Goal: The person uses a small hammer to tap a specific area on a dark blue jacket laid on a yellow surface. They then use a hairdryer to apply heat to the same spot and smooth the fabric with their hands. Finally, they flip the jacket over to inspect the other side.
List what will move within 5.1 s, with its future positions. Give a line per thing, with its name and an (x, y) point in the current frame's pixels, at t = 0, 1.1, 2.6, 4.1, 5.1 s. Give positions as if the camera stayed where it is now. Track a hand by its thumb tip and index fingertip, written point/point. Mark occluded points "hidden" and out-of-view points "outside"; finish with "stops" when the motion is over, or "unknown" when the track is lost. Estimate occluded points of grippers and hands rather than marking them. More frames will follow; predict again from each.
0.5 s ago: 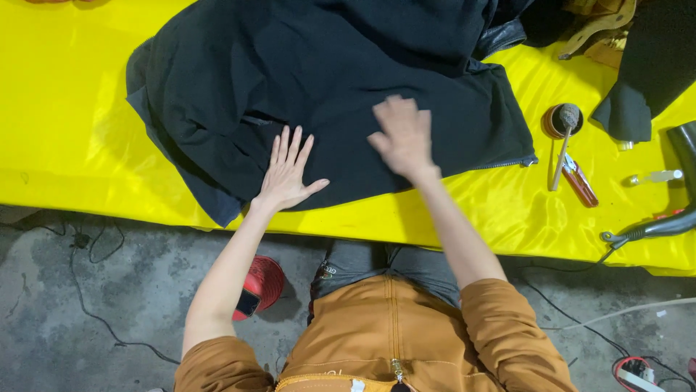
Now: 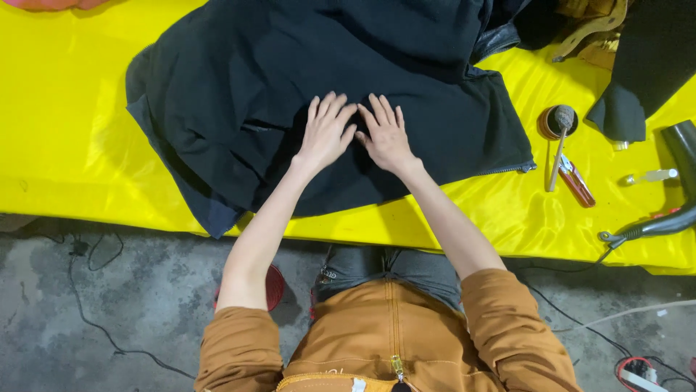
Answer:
left hand: (353, 133)/(352, 108) (348, 124)/(340, 89) (350, 164)/(340, 128) (338, 97)/(343, 73) (298, 165)/(291, 148)
right hand: (363, 131)/(366, 101) (440, 94)/(454, 74) (385, 127)/(394, 98) (446, 124)/(469, 100) (480, 125)/(497, 113)

